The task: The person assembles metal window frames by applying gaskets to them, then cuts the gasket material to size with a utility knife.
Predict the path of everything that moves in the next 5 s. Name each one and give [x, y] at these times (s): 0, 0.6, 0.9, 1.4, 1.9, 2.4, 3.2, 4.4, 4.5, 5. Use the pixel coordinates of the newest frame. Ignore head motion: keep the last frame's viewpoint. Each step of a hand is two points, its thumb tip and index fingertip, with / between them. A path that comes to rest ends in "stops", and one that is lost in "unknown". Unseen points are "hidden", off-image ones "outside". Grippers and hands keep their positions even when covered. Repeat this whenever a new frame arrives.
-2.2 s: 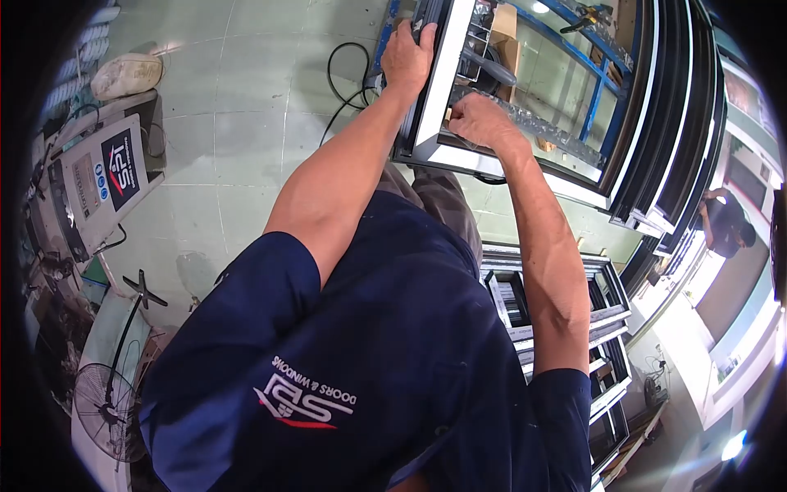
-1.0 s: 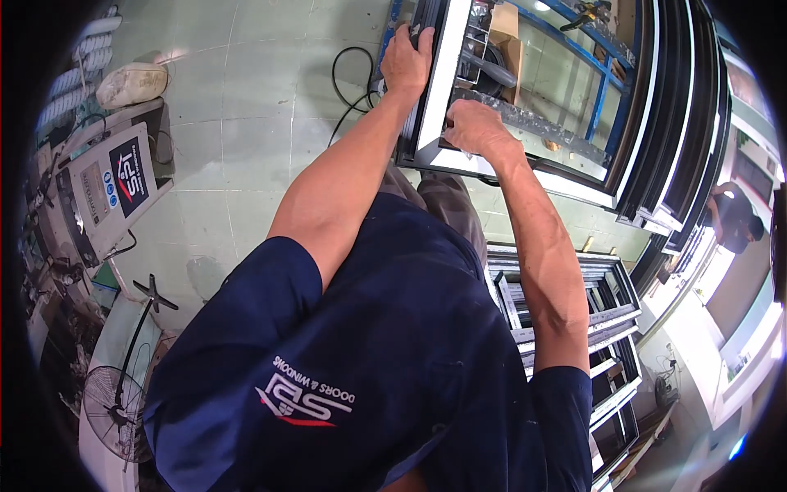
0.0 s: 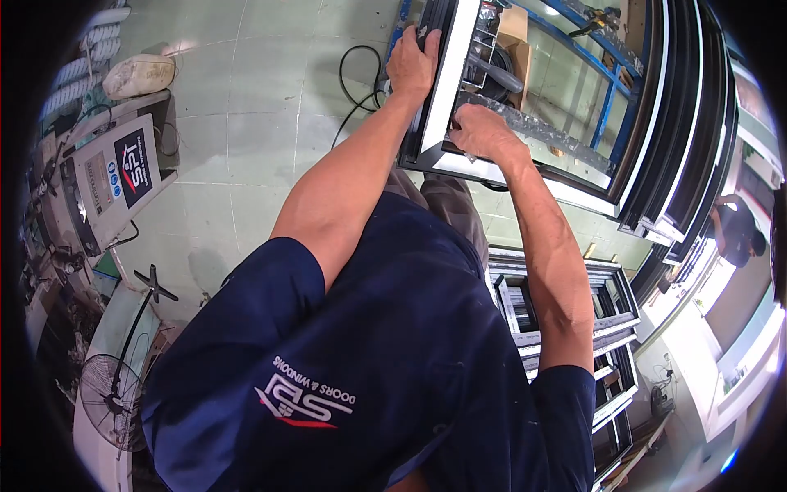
black rubber gasket strip: [494, 188] [494, 187] [494, 187] [493, 187] [495, 187] [494, 188] [502, 189] [523, 180] [524, 180] [531, 182]
left hand: [438, 33]/[413, 30] [437, 34]/[414, 31] [438, 33]/[413, 31] [438, 33]/[413, 31] [437, 33]/[411, 29] [437, 33]/[412, 29] [448, 80]/[437, 63] [505, 155]/[468, 162] [505, 156]/[470, 164] [505, 167]/[476, 180]
right hand: [458, 135]/[461, 131] [452, 136]/[459, 130] [455, 130]/[460, 124] [451, 130]/[457, 123] [453, 133]/[454, 123] [455, 131]/[448, 119] [459, 132]/[460, 126] [445, 127]/[440, 124] [451, 128]/[442, 128] [458, 129]/[457, 131]

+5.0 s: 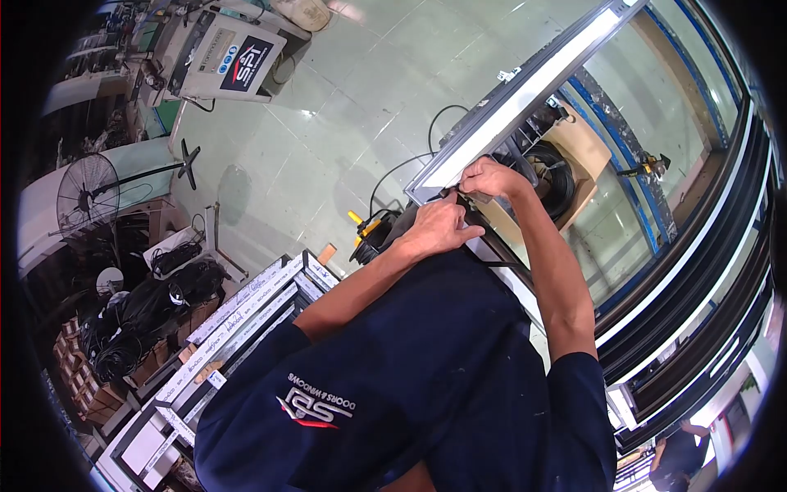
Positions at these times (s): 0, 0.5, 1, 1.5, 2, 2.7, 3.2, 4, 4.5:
left hand: [479, 234]/[451, 231] [481, 256]/[459, 250] [475, 239]/[456, 228] [480, 232]/[461, 216] [478, 236]/[458, 231] [480, 237]/[460, 222] [477, 233]/[458, 227] [475, 258]/[463, 247] [469, 255]/[463, 244]
right hand: [466, 189]/[465, 192] [476, 203]/[478, 206] [468, 191]/[469, 191] stops

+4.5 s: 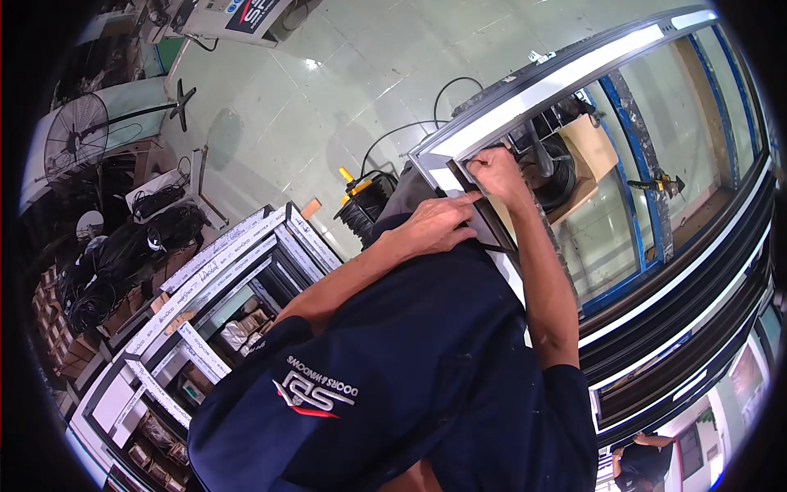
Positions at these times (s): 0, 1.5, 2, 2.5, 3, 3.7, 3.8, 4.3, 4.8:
black rubber gasket strip: [496, 247] [492, 247] [490, 247] [486, 247] [484, 244] [477, 244] [477, 244] [490, 243] [490, 242]
small flat metal blade: [467, 164] [469, 166] [465, 167] [480, 167] [548, 232] [440, 231] [392, 186] [371, 279] [361, 281]
left hand: [469, 235]/[464, 223] [461, 230]/[460, 228] [457, 230]/[457, 227] [453, 198]/[453, 192] [462, 166]/[464, 160] [433, 210]/[439, 216] [403, 203]/[407, 211] [378, 282]/[382, 289] [366, 280]/[371, 286]
right hand: [474, 165]/[474, 166] [472, 172]/[476, 173] [468, 175]/[475, 177] [483, 171]/[490, 177] [547, 234]/[543, 240] [481, 180]/[483, 175] [472, 169]/[473, 163] [462, 164]/[467, 166] [460, 165]/[466, 164]

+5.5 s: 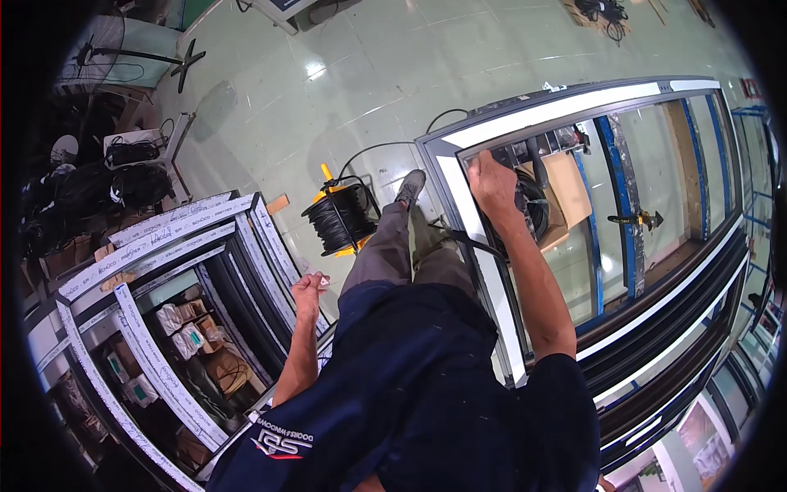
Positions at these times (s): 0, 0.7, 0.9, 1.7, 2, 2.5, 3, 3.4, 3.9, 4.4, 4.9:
black rubber gasket strip: [477, 245] [478, 239] [478, 239] [489, 253] [487, 254] [493, 270] [481, 216] [479, 205] [486, 236] [486, 233] [493, 166]
small flat metal blade: [322, 280] [495, 159] [557, 169] [544, 250] [542, 254] [539, 260] stops
left hand: [318, 272]/[324, 279] [478, 183]/[471, 197] [514, 173]/[509, 176] [494, 140]/[493, 147] [491, 242]/[495, 228] [498, 263]/[499, 253] [473, 169]/[461, 163] [482, 156]/[481, 153] [472, 152]/[470, 149] [468, 156]/[464, 151] [497, 162]/[495, 158]
right hand: [475, 163]/[479, 161] [490, 175]/[487, 175] [554, 175]/[546, 175] [543, 261]/[548, 261] [512, 271]/[516, 262] [508, 281]/[507, 278] [505, 270]/[504, 271] [500, 248]/[499, 253] [518, 314]/[516, 317] [513, 288]/[514, 283] [499, 174]/[498, 170]

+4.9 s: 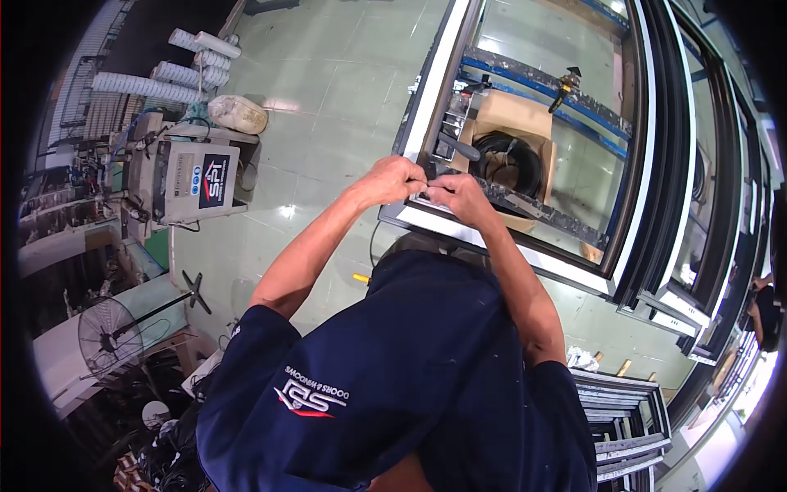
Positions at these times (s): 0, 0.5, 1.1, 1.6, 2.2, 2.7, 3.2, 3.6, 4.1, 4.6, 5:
black rubber gasket strip: [427, 189] [412, 140] [485, 71] [467, 123] [448, 157] [428, 190] [469, 125] [543, 154] [530, 164] [521, 191] [521, 193]
yellow-handled cutting shears: [564, 89] [564, 89] [564, 89] [564, 89] [564, 89] [560, 71] [468, 15] [631, 111] [572, 260] [513, 275] [510, 271]
left hand: [422, 188]/[421, 186] [358, 106]/[359, 103] [523, 182]/[516, 176] [507, 187]/[507, 186] [475, 231]/[482, 234] [469, 258]/[477, 264] [486, 287]/[486, 290] [482, 262]/[484, 269] [471, 262]/[469, 264] [482, 267]/[485, 271] [482, 268]/[482, 269]
right hand: [432, 193]/[430, 189] [483, 195]/[476, 199] [524, 182]/[514, 178] [511, 193]/[505, 193] [563, 93]/[587, 84] [551, 63]/[544, 71] outside [627, 83]/[623, 96] [579, 267]/[552, 252] [519, 291]/[511, 274] [513, 287]/[504, 265]

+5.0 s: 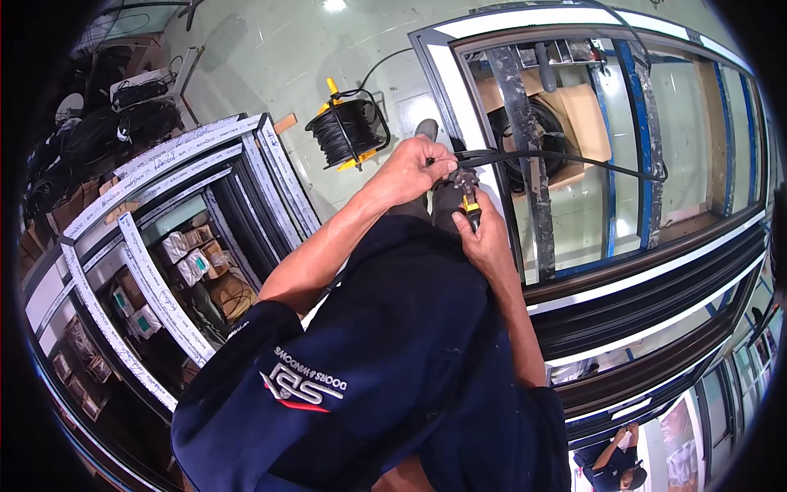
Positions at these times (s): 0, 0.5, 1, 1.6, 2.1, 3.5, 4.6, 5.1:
black rubber gasket strip: [559, 155] [560, 156] [562, 159] [562, 159] [563, 155] [585, 153] [685, 194] [718, 232]
yellow-handled cutting shears: [469, 199] [468, 200] [471, 204] [474, 204] [475, 200] [479, 195] [670, 231] [661, 216]
left hand: [452, 165]/[451, 167] [454, 168]/[454, 166] [458, 174]/[459, 173] [455, 178]/[460, 170] [455, 173]/[461, 167] [462, 164]/[464, 161] [554, 189]/[563, 189] [627, 207]/[633, 216]
right hand: [457, 214]/[470, 188] [458, 213]/[469, 191] [459, 217]/[471, 196] [463, 215]/[473, 195] [466, 214]/[477, 191] [471, 207]/[483, 197] [679, 232]/[677, 229] [657, 205]/[662, 218]

